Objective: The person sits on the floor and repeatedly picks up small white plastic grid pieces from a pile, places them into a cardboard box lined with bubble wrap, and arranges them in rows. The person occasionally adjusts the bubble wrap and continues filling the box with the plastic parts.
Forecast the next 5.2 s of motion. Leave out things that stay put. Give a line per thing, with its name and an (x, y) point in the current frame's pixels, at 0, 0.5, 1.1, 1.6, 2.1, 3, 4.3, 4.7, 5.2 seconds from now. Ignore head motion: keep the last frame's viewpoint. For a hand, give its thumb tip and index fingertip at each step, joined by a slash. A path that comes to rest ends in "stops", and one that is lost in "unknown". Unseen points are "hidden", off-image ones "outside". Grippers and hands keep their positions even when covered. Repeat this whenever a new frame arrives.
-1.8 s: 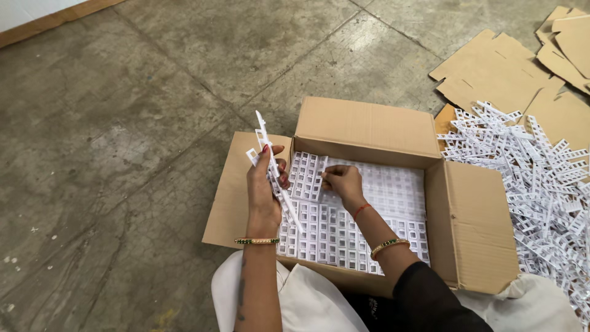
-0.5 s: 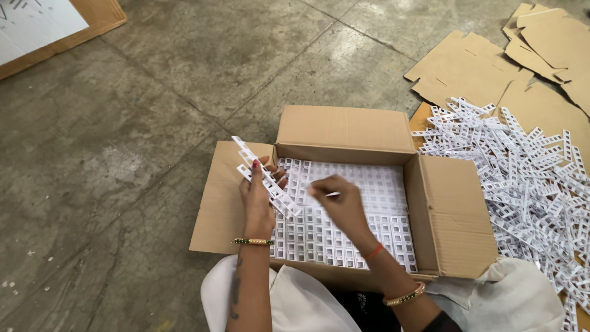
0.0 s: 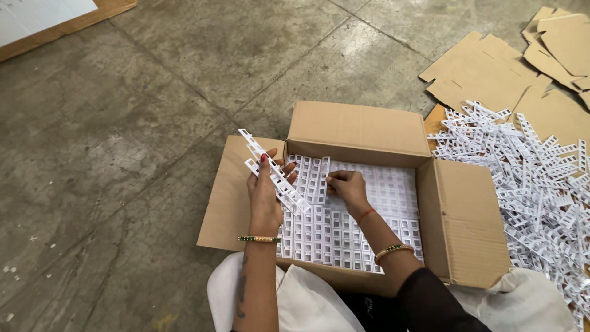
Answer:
bunch of white plastic grid strips: (275, 175) (281, 173) (307, 177) (307, 181) (292, 178) (300, 184) (285, 174) (287, 175) (302, 178)
white plastic grid strip: hidden hidden (317, 168) (326, 166) (330, 181) hidden (329, 182) stops
white plastic grid strip: hidden hidden hidden hidden hidden (317, 195) (338, 184) stops
left hand: (263, 157)/(275, 153) (273, 158)/(286, 158) (309, 170)/(317, 172) (313, 175)/(316, 175) (294, 162)/(301, 156) (304, 170)/(307, 165) (286, 158)/(293, 155) (288, 160)/(294, 157) (308, 168)/(314, 165)
right hand: (329, 178)/(327, 178) (328, 177)/(331, 173) (332, 169)/(328, 168) (332, 176)/(333, 171) (335, 185)/(336, 182) (328, 190)/(322, 184) (341, 179)/(340, 179) (342, 178)/(343, 177) (341, 170)/(341, 169)

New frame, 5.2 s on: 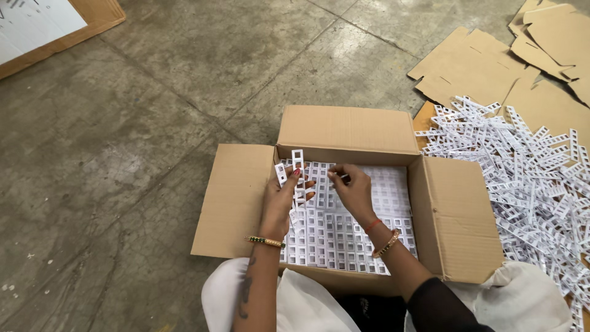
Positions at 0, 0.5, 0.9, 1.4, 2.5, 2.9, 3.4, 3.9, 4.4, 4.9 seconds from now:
bunch of white plastic grid strips: (292, 183) (303, 195) (276, 192) (284, 188) (317, 189) (309, 182) (316, 184) (318, 187) (313, 186) (313, 185)
white plastic grid strip: hidden (313, 197) (348, 179) (339, 186) stops
white plastic grid strip: hidden hidden hidden hidden hidden hidden (318, 182) (328, 181) (351, 184) (347, 186)
left hand: (297, 173)/(303, 169) (309, 179)/(309, 181) (280, 173)/(276, 165) (277, 170)/(283, 165) (315, 180)/(320, 180) (301, 171)/(308, 170) (313, 174)/(316, 172) (318, 178)/(317, 174) (313, 175)/(311, 173) (314, 175)/(312, 173)
right hand: (330, 173)/(331, 172) (324, 192)/(315, 185) (350, 183)/(349, 184) (344, 188)/(343, 188) (326, 196)/(322, 193) (346, 190)/(340, 188) (324, 195)/(323, 184) (333, 192)/(333, 186) (358, 188)/(357, 187) (354, 188)/(353, 188)

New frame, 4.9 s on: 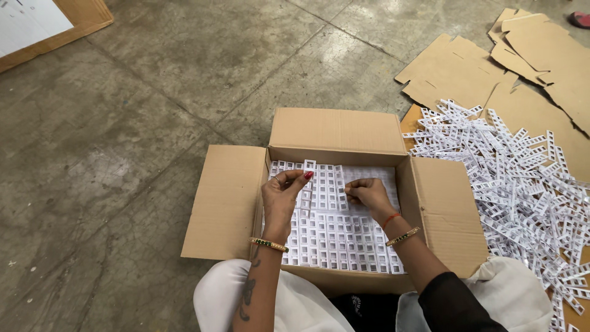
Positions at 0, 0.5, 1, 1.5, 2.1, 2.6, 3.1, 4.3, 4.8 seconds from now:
white plastic grid strip: hidden hidden (322, 201) (358, 190) (348, 187) stops
left hand: (309, 176)/(306, 173) (307, 177)/(306, 176) (318, 186)/(319, 190) (310, 179)/(319, 185) (313, 176)/(321, 184) (314, 178)/(322, 185) (305, 183)/(309, 189) (276, 182)/(275, 186) (272, 195)/(274, 195)
right hand: (347, 189)/(346, 189) (344, 187)/(346, 186) (328, 207)/(326, 201) (364, 187)/(360, 187) (352, 184)/(351, 183) (354, 184)/(355, 184) (533, 221)/(535, 219) (494, 264)/(550, 258) (495, 256)/(531, 244)

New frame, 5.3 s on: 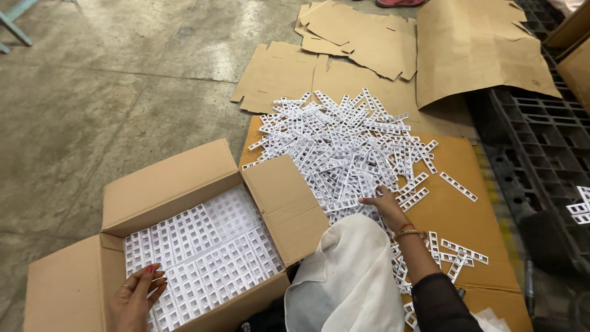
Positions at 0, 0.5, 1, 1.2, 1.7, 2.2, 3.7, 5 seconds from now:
bunch of white plastic grid strips: (361, 194) (366, 175) (423, 169) (418, 178) (401, 205) (403, 193) (401, 184) (223, 233)
left hand: (149, 272)/(155, 269) (150, 274)/(156, 271) (191, 241)/(196, 235) (312, 187)/(308, 177) (380, 197)/(378, 189) (383, 190)/(378, 191) (425, 194)/(419, 180) (234, 249)/(233, 239)
right hand: (359, 201)/(378, 187) (375, 182)/(383, 178) (422, 152)/(426, 146) (411, 163)/(415, 153) (407, 192)/(399, 192) (397, 188)/(397, 186) (420, 193)/(410, 182) (251, 223)/(252, 218)

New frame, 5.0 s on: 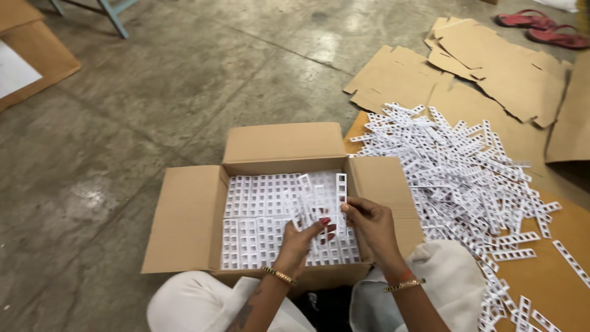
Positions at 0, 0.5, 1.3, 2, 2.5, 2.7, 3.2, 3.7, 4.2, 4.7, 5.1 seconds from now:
bunch of white plastic grid strips: (315, 205) (256, 199) (274, 203) (269, 204) (271, 203) (273, 204) (277, 212) (269, 211) (269, 210) (275, 210) (278, 210)
white plastic grid strip: (341, 203) (308, 194) (297, 192) stops
white plastic grid strip: hidden hidden (283, 197) (309, 186) (303, 193) stops
white plastic grid strip: hidden hidden hidden (270, 189) (271, 186) (276, 189) (295, 189) (316, 189) stops
left hand: (322, 223)/(321, 213) (276, 210)/(270, 201) (292, 213)/(288, 208) (280, 206)/(281, 204) (284, 205)/(285, 203) (287, 207)/(288, 206) (294, 211)/(295, 209) (287, 206)/(289, 204) (288, 206)/(290, 203) (283, 204)/(292, 200) (288, 205)/(295, 201)
right hand: (344, 206)/(343, 201) (311, 194)/(311, 194) (292, 207)/(294, 209) (319, 186)/(320, 186) (314, 188)/(317, 187) (315, 184)/(320, 181) (308, 196)/(310, 191) (330, 195)/(332, 193) (327, 192)/(327, 190) (322, 193)/(323, 188) (295, 214)/(295, 207)

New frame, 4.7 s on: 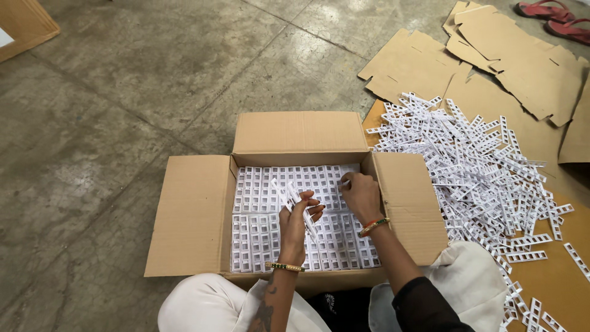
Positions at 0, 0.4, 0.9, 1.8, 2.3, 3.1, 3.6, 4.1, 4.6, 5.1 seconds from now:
white plastic grid strip: hidden (312, 207) (353, 183) (348, 186) stops
white plastic grid strip: hidden hidden hidden hidden (318, 214) (320, 201) (325, 210) (327, 230) (358, 190) (357, 188)
left hand: (304, 199)/(312, 194) (310, 200)/(315, 195) (305, 198)/(309, 199) (305, 196)/(313, 195) (311, 202)/(318, 202) (314, 197)/(320, 190) (312, 199)/(312, 199) (319, 205)/(318, 209) (316, 201)/(316, 206) (316, 199)/(316, 204)
right hand: (342, 186)/(343, 181) (318, 210)/(317, 202) (357, 187)/(357, 185) (351, 184)/(358, 184) (322, 210)/(319, 204) (327, 206)/(322, 204) (339, 202)/(336, 195) (330, 226)/(325, 219) (363, 188)/(364, 190) (364, 186)/(362, 189)

